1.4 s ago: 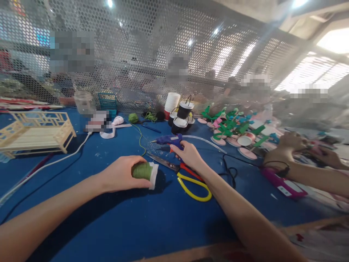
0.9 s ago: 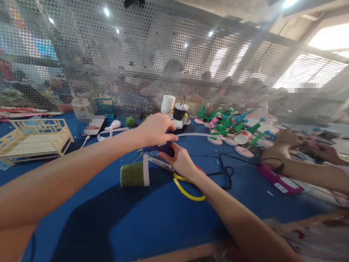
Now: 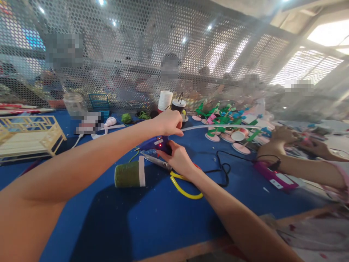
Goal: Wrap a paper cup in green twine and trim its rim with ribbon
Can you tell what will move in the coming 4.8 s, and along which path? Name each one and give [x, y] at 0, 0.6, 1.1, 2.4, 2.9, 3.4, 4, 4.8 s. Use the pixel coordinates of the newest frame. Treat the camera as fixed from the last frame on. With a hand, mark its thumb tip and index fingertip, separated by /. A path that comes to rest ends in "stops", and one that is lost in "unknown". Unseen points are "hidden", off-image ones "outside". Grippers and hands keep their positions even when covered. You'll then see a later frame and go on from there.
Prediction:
green twine-wrapped paper cup: [130, 174] [133, 173] [137, 171] [141, 173] [145, 170] [144, 171] [143, 170] [141, 164]
left hand: [182, 134]/[179, 128] [130, 188]/[134, 164] [136, 182]/[138, 161] [140, 184]/[142, 163] [148, 182]/[147, 159] [150, 182]/[146, 165] [148, 181]/[144, 165] [147, 176]/[141, 151]
right hand: [158, 150]/[166, 151] [165, 144]/[167, 151] [147, 176]/[146, 175] [147, 171]/[155, 177] [150, 166]/[159, 174] [149, 163]/[156, 175] [147, 165]/[161, 175] [147, 171]/[156, 178]

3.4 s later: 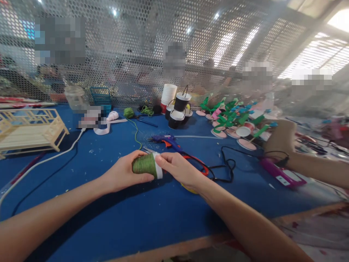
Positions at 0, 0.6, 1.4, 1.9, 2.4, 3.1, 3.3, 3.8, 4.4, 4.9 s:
green twine-wrapped paper cup: [147, 165] [146, 164] [144, 158] [142, 154] [139, 156] [137, 149] [133, 144] [127, 139] stops
blue hot glue gun: [167, 140] [167, 140] [167, 140] [167, 140] [167, 140] [168, 142] [167, 140] [182, 128] [179, 142] [180, 144]
left hand: [153, 176]/[149, 159] [151, 175]/[147, 159] [151, 170]/[144, 145] [147, 164]/[138, 141] [147, 166]/[139, 146] [136, 156]/[135, 140] [133, 152]/[130, 135] [131, 148]/[124, 129] stops
right hand: [153, 158]/[160, 170] [150, 159]/[165, 169] [150, 165]/[159, 172] [152, 164]/[156, 168] [160, 157]/[153, 154] [170, 148]/[175, 149] [170, 147]/[171, 146] [176, 146]/[176, 141] [169, 152]/[169, 157] [169, 154]/[176, 159]

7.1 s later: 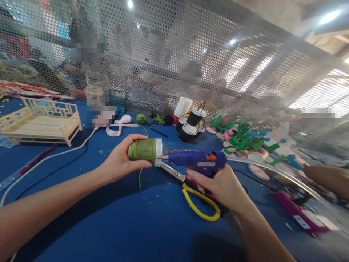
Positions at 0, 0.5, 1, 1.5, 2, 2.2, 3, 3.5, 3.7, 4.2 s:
green twine-wrapped paper cup: [146, 151] [146, 151] [146, 153] [147, 154] [146, 155] [147, 156] [147, 157] [152, 167] [153, 168] [146, 154]
blue hot glue gun: [198, 160] [197, 160] [196, 158] [194, 159] [193, 161] [195, 156] [192, 159] [191, 158] [190, 154] [190, 148]
left hand: [151, 163]/[146, 140] [150, 161]/[145, 140] [152, 164]/[147, 143] [152, 166]/[147, 146] [152, 165]/[147, 146] [152, 168]/[149, 147] [152, 167]/[149, 148] [150, 165]/[154, 156] [148, 166]/[154, 158] [138, 140]/[153, 156]
right hand: [186, 171]/[197, 183] [185, 169]/[194, 181] [186, 167]/[193, 177] [185, 168]/[191, 178] [185, 170]/[190, 180] [186, 165]/[189, 175] [184, 169]/[188, 177] [183, 167]/[182, 179] [182, 164]/[180, 175] [184, 157]/[187, 161]

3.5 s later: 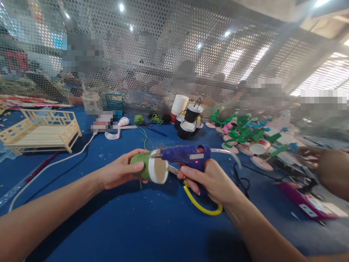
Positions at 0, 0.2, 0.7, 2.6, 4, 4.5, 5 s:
green twine-wrapped paper cup: [149, 167] [151, 168] [145, 155] [132, 166] stops
blue hot glue gun: [188, 155] [187, 151] [188, 146] hidden [188, 156] stops
thin metal wire: hidden hidden hidden [144, 144] [172, 146] [190, 173] [175, 235]
left hand: [147, 165]/[152, 157] [145, 166]/[152, 158] [134, 142]/[151, 156] [125, 153]/[128, 150] [118, 111]/[122, 120] [134, 133]/[143, 144] [181, 200]/[171, 206]
right hand: [179, 165]/[180, 176] [179, 162]/[178, 173] [181, 155]/[185, 158] [141, 143]/[143, 141] [210, 162]/[210, 163] [221, 135]/[216, 136] [164, 177]/[165, 174]

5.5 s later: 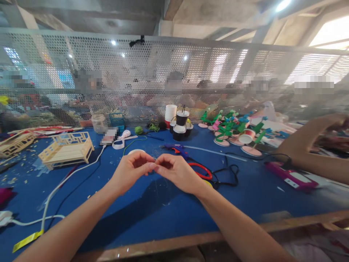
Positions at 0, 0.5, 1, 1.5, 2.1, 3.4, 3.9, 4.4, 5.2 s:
thin metal wire: [161, 194] [161, 204] [163, 205] [163, 206] [146, 170] [144, 161] [143, 161] [151, 164] [153, 164]
left hand: [157, 164]/[153, 162] [152, 157]/[146, 162] [150, 159]/[144, 164] [150, 160]/[145, 163] [136, 148]/[131, 153] [129, 144]/[126, 148] [128, 142]/[123, 147] [137, 150]/[133, 138] [151, 166]/[151, 172]
right hand: [152, 167]/[154, 171] [154, 173]/[148, 180] [151, 178]/[156, 182] [149, 178]/[154, 182] [146, 181]/[150, 173] [152, 171]/[151, 175] [152, 171]/[151, 175] [156, 169]/[155, 176] [148, 140]/[148, 136]

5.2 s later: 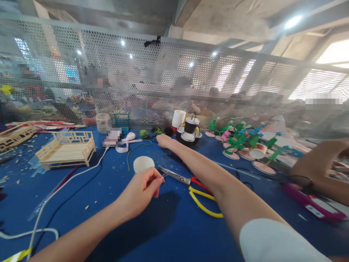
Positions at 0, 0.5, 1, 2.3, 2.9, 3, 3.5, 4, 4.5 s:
thin metal wire: [164, 175] [166, 176] [146, 150] [163, 180] [162, 179] [162, 179] [161, 173] stops
blue-handled pliers: hidden hidden [169, 105] [179, 179] [177, 182] stops
left hand: [163, 179]/[162, 185] [163, 179]/[162, 187] [148, 157]/[147, 160] [166, 181]/[166, 201] [166, 182]/[154, 200] [166, 181]/[154, 200] [167, 173]/[165, 186] [163, 172]/[162, 182] [165, 173]/[163, 181]
right hand: [153, 144]/[154, 140] [159, 137]/[160, 133] [176, 113]/[178, 116] [174, 187]/[168, 169] [172, 191]/[166, 175] [173, 189]/[167, 174] [173, 185]/[169, 175] stops

